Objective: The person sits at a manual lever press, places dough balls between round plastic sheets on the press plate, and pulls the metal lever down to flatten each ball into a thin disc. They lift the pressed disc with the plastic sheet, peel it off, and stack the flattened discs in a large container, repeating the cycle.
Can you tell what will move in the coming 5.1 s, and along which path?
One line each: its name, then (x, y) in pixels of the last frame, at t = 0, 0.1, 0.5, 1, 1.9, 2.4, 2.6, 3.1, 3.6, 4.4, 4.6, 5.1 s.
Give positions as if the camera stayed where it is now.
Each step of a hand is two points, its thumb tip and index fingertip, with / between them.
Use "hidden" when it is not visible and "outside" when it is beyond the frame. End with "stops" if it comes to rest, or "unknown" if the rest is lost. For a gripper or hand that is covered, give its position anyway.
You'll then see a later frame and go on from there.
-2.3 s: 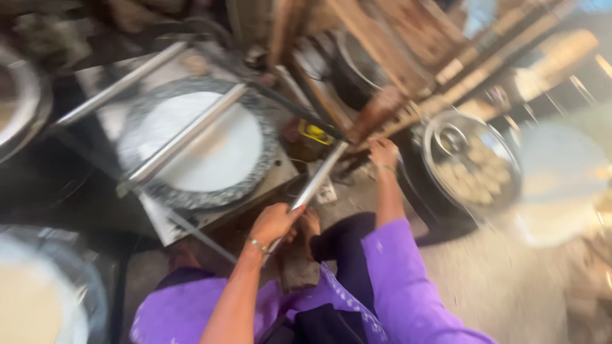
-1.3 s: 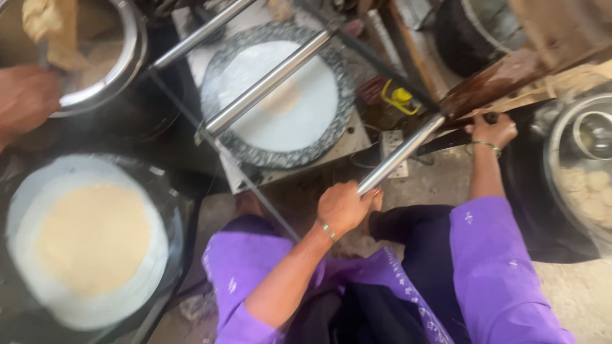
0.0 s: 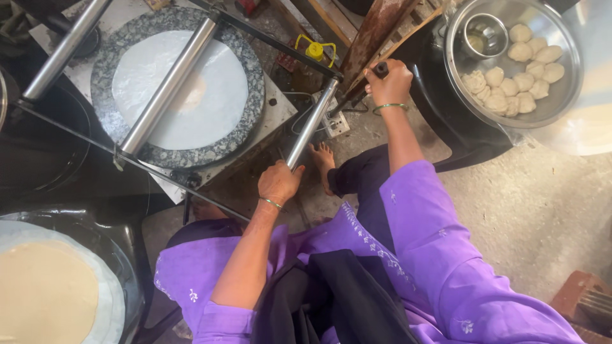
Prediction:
metal press lever frame with roller: (172, 91) (172, 90) (176, 88) (177, 85) (175, 89) (174, 90) (174, 89) (178, 88) (182, 83) (181, 78) stops
left hand: (303, 168)/(283, 171) (303, 168)/(283, 171) (307, 165)/(287, 166) (300, 159)/(289, 168) (297, 163)/(286, 170) (298, 164)/(284, 171) (298, 164)/(285, 172) (300, 163)/(290, 170) (306, 158)/(295, 165) (199, 139)/(192, 147) (168, 177)/(160, 181) (201, 199)/(198, 195)
right hand: (364, 69)/(371, 69) (363, 72)/(369, 72) (367, 74)/(374, 72) (371, 58)/(380, 58) (376, 65)/(385, 64) (378, 63)/(386, 64) (376, 65)/(383, 66) (395, 41)/(402, 42) (409, 17)/(454, 9) (305, 163)/(288, 146) (306, 152)/(299, 146) (304, 148)/(296, 144)

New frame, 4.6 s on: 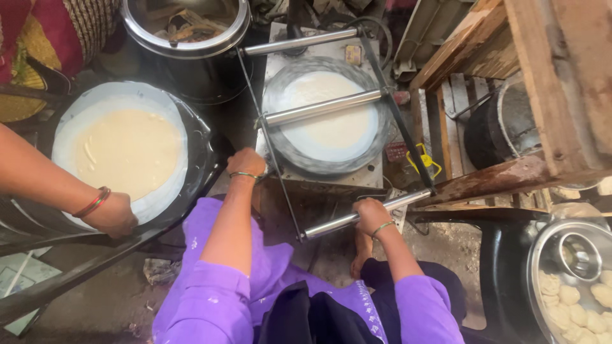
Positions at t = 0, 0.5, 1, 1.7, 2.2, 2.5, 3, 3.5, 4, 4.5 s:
round translucent plastic sheet: (328, 116) (328, 116) (328, 116) (328, 116) (321, 112) (321, 107) (319, 106) (325, 109) (348, 134) (349, 137)
flattened dough disc: (328, 112) (328, 112) (328, 112) (328, 112) (322, 114) (323, 111) (320, 109) (326, 112) (349, 136) (344, 140)
left hand: (259, 157)/(251, 155) (262, 190)/(261, 185) (271, 166)/(270, 160) (269, 160)/(269, 158) (341, 158)/(338, 151) (341, 149)/(336, 146) (329, 138)/(326, 139) (329, 142)/(327, 138) (368, 174)/(363, 157) (368, 168)/(367, 160)
right hand: (358, 224)/(356, 215) (359, 219)/(356, 212) (371, 207)/(370, 204) (368, 210)/(367, 205) (360, 161)/(359, 164) (361, 113)/(364, 123) (363, 117)/(363, 120) (372, 120)/(368, 124) (395, 149)/(387, 147) (379, 152)/(378, 156)

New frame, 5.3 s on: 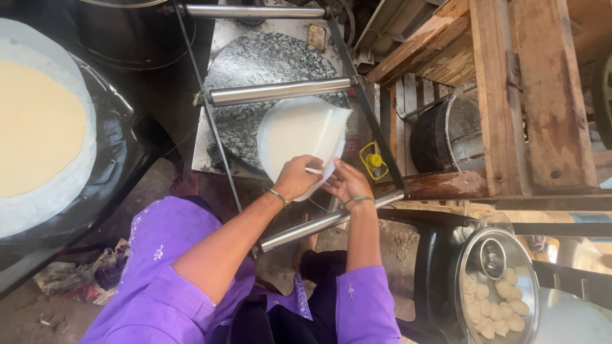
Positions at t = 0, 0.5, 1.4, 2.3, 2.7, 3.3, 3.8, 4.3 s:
round translucent plastic sheet: (301, 141) (303, 136) (284, 93) outside stops
round translucent plastic sheet: (306, 151) (329, 159) (350, 139) (338, 145) (338, 153) (332, 140) (306, 125) (307, 125)
flattened dough disc: (296, 141) (298, 135) (284, 107) outside stops
left hand: (320, 176)/(319, 165) (317, 159)/(314, 152) (240, 77)/(256, 77) (220, 121)/(208, 118) (285, 146)/(261, 138) (269, 132)/(251, 132) (246, 115)/(240, 124) (251, 117)/(241, 127)
right hand: (337, 161)/(330, 161) (345, 157)/(335, 156) (401, 154)/(396, 147) (375, 156)/(378, 157) (384, 177)/(386, 166) (372, 188)/(378, 173) (339, 178)/(347, 160) (321, 163)/(333, 141)

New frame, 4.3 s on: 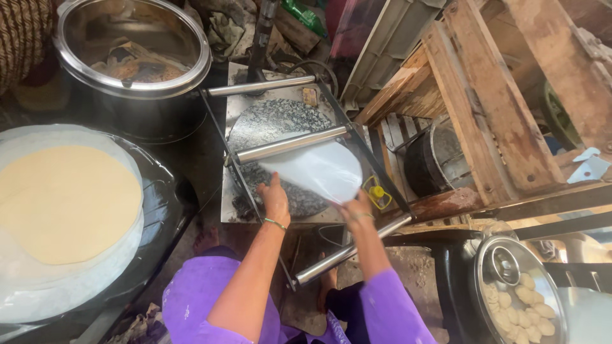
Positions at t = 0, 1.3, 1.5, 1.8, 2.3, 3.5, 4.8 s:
round translucent plastic sheet: hidden outside outside outside outside outside (410, 223)
left hand: (274, 169)/(264, 179) (268, 181)/(270, 190) (272, 172)/(270, 182) (278, 175)/(274, 185) (265, 173)/(263, 182) (269, 184)/(265, 187) (354, 239)/(362, 218)
right hand: (338, 199)/(344, 180) (517, 305)/(519, 304) outside outside outside outside (428, 239)/(411, 229)

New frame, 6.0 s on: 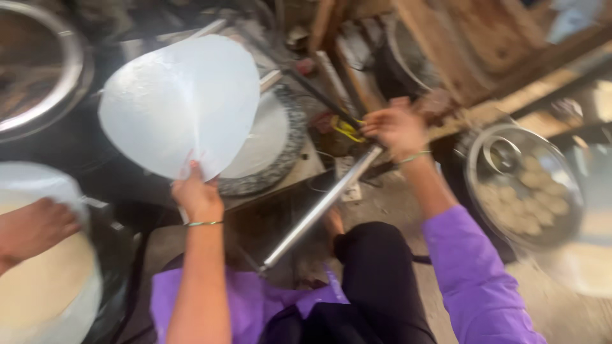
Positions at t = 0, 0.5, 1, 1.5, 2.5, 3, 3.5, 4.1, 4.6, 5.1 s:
round translucent plastic sheet: (182, 107) (143, 113) (153, 109) (245, 125) (229, 122) (221, 124) (222, 121) (198, 111) (156, 106) (153, 104)
small dough ball: hidden hidden hidden hidden hidden hidden (529, 175) (487, 170) (261, 128) hidden
left hand: (194, 161)/(192, 154) (167, 165)/(165, 155) (174, 159)/(171, 149) (213, 158)/(209, 162) (206, 164)/(208, 151) (199, 161)/(201, 146) (202, 158)/(202, 143) (194, 158)/(192, 148) (163, 157)/(163, 149) (161, 156)/(163, 147)
right hand: (377, 120)/(372, 115) (207, 171)/(213, 137) (190, 168)/(185, 148) (301, 127)/(305, 96) (321, 156)/(323, 145) (529, 192)/(549, 190) (514, 178)/(530, 167) (502, 161)/(490, 155) (252, 125)/(252, 125) (207, 134)/(222, 130)

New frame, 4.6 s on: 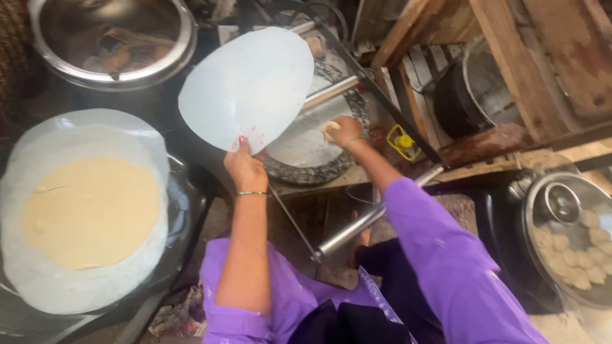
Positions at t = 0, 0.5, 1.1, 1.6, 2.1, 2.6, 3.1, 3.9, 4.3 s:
round translucent plastic sheet: (248, 90) (247, 88) (255, 89) (254, 91) (297, 105) (362, 147) (332, 135) (299, 118) (300, 114)
small dough ball: (331, 129) hidden hidden (307, 115) (306, 117) (305, 119) hidden hidden hidden
left hand: (242, 136)/(242, 129) (243, 135)/(243, 128) (249, 134)/(249, 126) (249, 132)/(249, 125) (271, 131)/(279, 127) (299, 127)/(280, 130) (275, 125)/(278, 123) (285, 130)/(288, 128) (287, 132)/(288, 129)
right hand: (323, 125)/(321, 125) (282, 125)/(292, 124) (282, 128)/(289, 112) (279, 132)/(285, 111) (352, 126)/(382, 88) (415, 161)/(412, 157) (369, 161)/(366, 150) (323, 130)/(335, 113) (274, 119)/(296, 91)

